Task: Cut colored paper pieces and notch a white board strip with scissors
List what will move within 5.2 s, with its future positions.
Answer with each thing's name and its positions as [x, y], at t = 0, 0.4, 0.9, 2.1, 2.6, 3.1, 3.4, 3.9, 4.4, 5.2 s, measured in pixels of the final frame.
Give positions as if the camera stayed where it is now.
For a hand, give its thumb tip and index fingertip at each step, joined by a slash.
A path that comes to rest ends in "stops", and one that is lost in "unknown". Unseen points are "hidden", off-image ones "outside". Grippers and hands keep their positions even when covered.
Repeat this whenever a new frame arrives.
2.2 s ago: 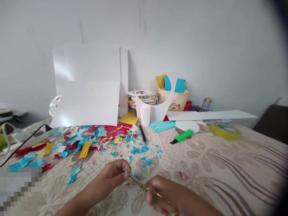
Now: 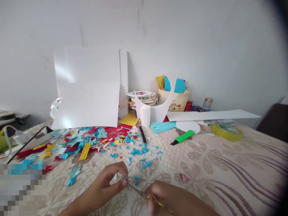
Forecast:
gold-handled scissors: [144, 194] [144, 194] [144, 193] [162, 153] [157, 162] [152, 173] [149, 180] [144, 188] [145, 185] [145, 188]
narrow white board strip: hidden hidden hidden hidden [102, 152] [125, 164] [131, 173] [124, 175] [130, 177] [130, 178]
left hand: [127, 181]/[126, 183] [127, 180]/[126, 185] [127, 178]/[126, 182] [107, 148]/[110, 146] [107, 148]/[109, 149] [116, 173]/[122, 163] [125, 183]/[131, 174] [126, 174]/[126, 174] [130, 184]/[128, 183] [129, 182]/[127, 187]
right hand: [149, 212]/[149, 214] outside [144, 210]/outside [156, 169]/[150, 153] [153, 181]/[147, 159] unknown

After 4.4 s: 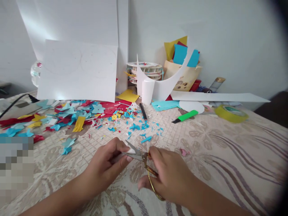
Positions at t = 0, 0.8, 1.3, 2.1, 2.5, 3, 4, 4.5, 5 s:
narrow white board strip: [129, 151] [129, 151] [127, 149] [126, 146] [125, 146] [124, 145] [123, 144] [123, 143] [124, 146]
left hand: [129, 158]/[128, 156] [129, 156]/[126, 160] [130, 153]/[127, 156] [126, 149]/[123, 150] [127, 148]/[121, 153] [127, 146]/[122, 149] [127, 143]/[120, 149] [127, 145]/[124, 149] [130, 146]/[126, 148]
right hand: [138, 179]/[150, 163] [145, 171]/[149, 167] [143, 168]/[149, 170] [145, 170]/[151, 168] [145, 170]/[149, 171] [139, 180]/[152, 174] [143, 171]/[145, 175] [146, 169]/[151, 172] [145, 168]/[154, 170]

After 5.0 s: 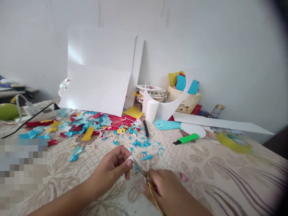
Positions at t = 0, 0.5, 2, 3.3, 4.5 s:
right hand: [145, 187]/[152, 191] [144, 184]/[152, 191] [143, 186]/[148, 190] stops

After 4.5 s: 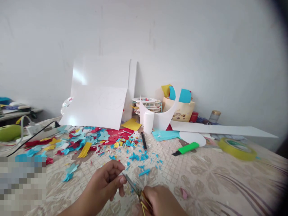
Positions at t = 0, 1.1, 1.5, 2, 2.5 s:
narrow white board strip: [121, 175] [116, 167] [119, 175] stops
left hand: [128, 175]/[124, 172] [119, 165]/[116, 171] [120, 174]/[119, 179] [121, 173]/[123, 164] [122, 176]/[124, 174]
right hand: [140, 208]/[145, 209] [135, 215]/[146, 206] [132, 214]/[139, 205] [133, 215]/[140, 208] outside/[140, 211]

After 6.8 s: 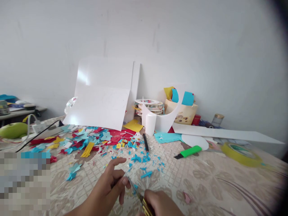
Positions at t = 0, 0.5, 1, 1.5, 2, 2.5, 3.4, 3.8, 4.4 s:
narrow white board strip: [126, 176] [123, 187] [125, 199] [125, 200] [124, 199] [124, 198] [122, 193] [123, 193] [122, 196]
left hand: [126, 174]/[125, 163] [119, 185]/[122, 172] [118, 201]/[128, 195] [119, 210]/[127, 194] [119, 204]/[123, 201] [119, 199]/[123, 198] [119, 200]/[130, 184] [119, 201]/[132, 188] [119, 208]/[134, 190]
right hand: [143, 214]/[145, 213] [145, 210]/[146, 199] [146, 202]/[151, 202] [144, 209]/[154, 202] [140, 215]/[152, 207] [143, 213]/[151, 208] outside/[151, 204] outside/[151, 204] outside/[150, 204]

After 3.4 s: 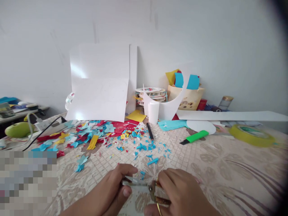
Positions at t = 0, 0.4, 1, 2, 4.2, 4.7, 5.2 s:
gold-handled scissors: [151, 188] [151, 189] [151, 191] [149, 191] [150, 183] [156, 174] [158, 187]
narrow white board strip: [129, 182] [130, 182] [129, 185] [128, 185] [122, 169] [128, 171] [129, 173]
left hand: [127, 189]/[136, 174] [127, 190]/[138, 177] [127, 196]/[141, 179] [129, 194]/[135, 185] [124, 172]/[130, 169] [129, 174]/[131, 167] [127, 173]/[132, 173]
right hand: [145, 208]/[160, 189] [145, 213]/[159, 190] [146, 214]/[159, 189] [147, 208]/[158, 191] [150, 213]/[146, 184] [152, 197]/[156, 165] [162, 208]/[168, 204]

